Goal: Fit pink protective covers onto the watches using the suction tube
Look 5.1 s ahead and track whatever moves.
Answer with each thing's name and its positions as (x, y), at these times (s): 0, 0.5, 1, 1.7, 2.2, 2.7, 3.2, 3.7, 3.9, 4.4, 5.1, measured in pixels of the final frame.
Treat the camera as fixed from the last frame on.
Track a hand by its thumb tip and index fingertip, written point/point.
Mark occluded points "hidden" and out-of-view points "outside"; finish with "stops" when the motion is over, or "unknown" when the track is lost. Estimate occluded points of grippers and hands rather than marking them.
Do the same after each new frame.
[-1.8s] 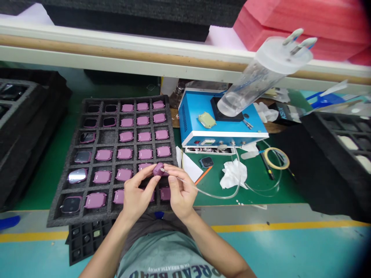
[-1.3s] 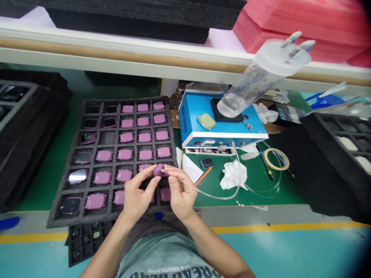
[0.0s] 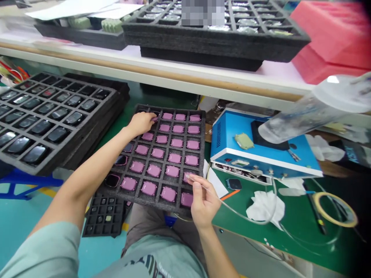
pink smartwatch body: (154, 120) (182, 167) (187, 167) (187, 168) (187, 168) (187, 169) (185, 167) (186, 166) (185, 167) (185, 167) (153, 124)
left hand: (155, 123)/(158, 118) (184, 169)/(182, 160) (186, 171)/(180, 165) (186, 173)/(181, 166) (185, 173)/(181, 166) (186, 174)/(182, 166) (184, 173)/(181, 165) (184, 172)/(180, 164) (185, 171)/(180, 164) (185, 171)/(180, 164) (153, 129)/(154, 123)
right hand: (196, 183)/(192, 179) (203, 184)/(197, 179) (202, 183)/(199, 177) (201, 182)/(199, 176) (201, 182)/(199, 177) (201, 183)/(198, 177) (200, 180)/(196, 176) (200, 180)/(195, 175) (200, 180)/(195, 175) (200, 179)/(195, 175) (197, 183)/(193, 179)

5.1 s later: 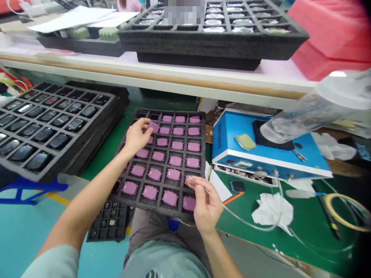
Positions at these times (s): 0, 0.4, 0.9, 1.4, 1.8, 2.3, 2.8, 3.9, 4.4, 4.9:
pink smartwatch body: (154, 117) (155, 117) (164, 132) (187, 170) (187, 171) (187, 172) (187, 172) (188, 169) (187, 169) (185, 171)
left hand: (153, 132)/(154, 126) (153, 119)/(154, 117) (165, 134)/(166, 130) (188, 173)/(182, 167) (188, 175)/(182, 168) (189, 175)/(183, 169) (189, 175)/(183, 169) (188, 174)/(181, 167) (187, 174)/(181, 167) (186, 176)/(180, 169)

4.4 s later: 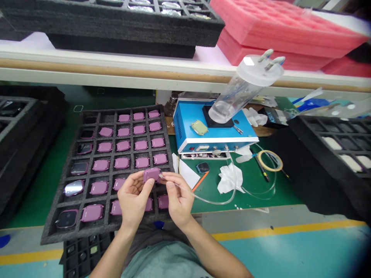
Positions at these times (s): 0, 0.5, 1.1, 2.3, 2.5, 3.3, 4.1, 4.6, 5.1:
clear suction tube with metal tip: (216, 203) (214, 205) (215, 213) (217, 213) (216, 212) (209, 206) (210, 205) (213, 204) (213, 203)
pink smartwatch body: (152, 175) (151, 177) (107, 123) (109, 121) stops
pink smartwatch body: (67, 219) (67, 219) hidden (135, 180) (151, 178) stops
left hand: (154, 179)/(147, 173) (152, 182)/(145, 176) (102, 122)/(101, 117) (141, 182)/(138, 174) (153, 180)/(149, 170) (158, 184)/(157, 174) (157, 183)/(157, 174) (155, 182)/(155, 172) (156, 182)/(155, 172)

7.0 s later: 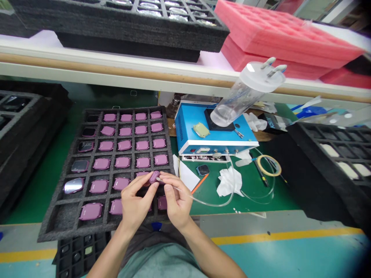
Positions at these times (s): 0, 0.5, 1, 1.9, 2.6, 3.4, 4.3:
clear suction tube with metal tip: (213, 205) (218, 220) (218, 223) (216, 224) (214, 210) (214, 208) (212, 205)
pink smartwatch body: (154, 178) (107, 189) (66, 221) stops
pink smartwatch body: (74, 185) (74, 185) (74, 185) (79, 188) (156, 181) (157, 181) (154, 180)
left hand: (156, 182)/(155, 173) (101, 201)/(108, 191) (51, 217)/(63, 203) (76, 195)/(85, 188) (157, 188)/(155, 176) stops
right hand: (167, 185)/(161, 182) (171, 192)/(168, 189) (169, 192)/(167, 187) (171, 192)/(168, 188) (169, 189)/(165, 186) (169, 188)/(165, 186) (167, 186)/(162, 184)

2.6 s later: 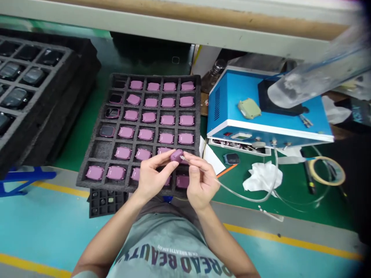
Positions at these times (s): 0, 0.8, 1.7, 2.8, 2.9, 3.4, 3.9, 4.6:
pink smartwatch body: (177, 156) (178, 156) (175, 154) (175, 153) (174, 154) (174, 154) (173, 155) (100, 150)
left hand: (179, 163)/(177, 151) (179, 162)/(177, 151) (177, 161)/(175, 149) (176, 160)/(175, 149) (176, 160)/(175, 149) (176, 160)/(174, 149) (165, 159)/(168, 149) (103, 141)/(109, 134)

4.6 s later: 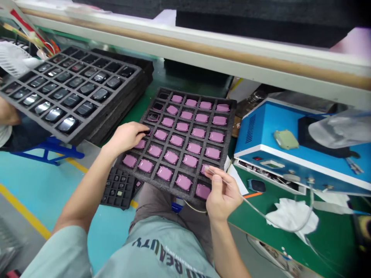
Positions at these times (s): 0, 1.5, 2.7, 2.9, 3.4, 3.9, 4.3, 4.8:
clear suction tube with metal tip: (272, 224) (271, 213) (271, 213) (270, 211) (274, 211) (273, 212) (275, 212) (266, 218)
pink smartwatch body: (147, 130) (204, 162) (204, 161) (203, 160) (204, 159) (204, 159) (205, 159) (157, 131)
left hand: (144, 134)/(148, 129) (204, 168)/(204, 159) (203, 168)/(204, 159) (202, 167)/(203, 158) (203, 166)/(203, 156) (203, 166)/(202, 156) (203, 166)/(202, 156) (157, 135)/(163, 131)

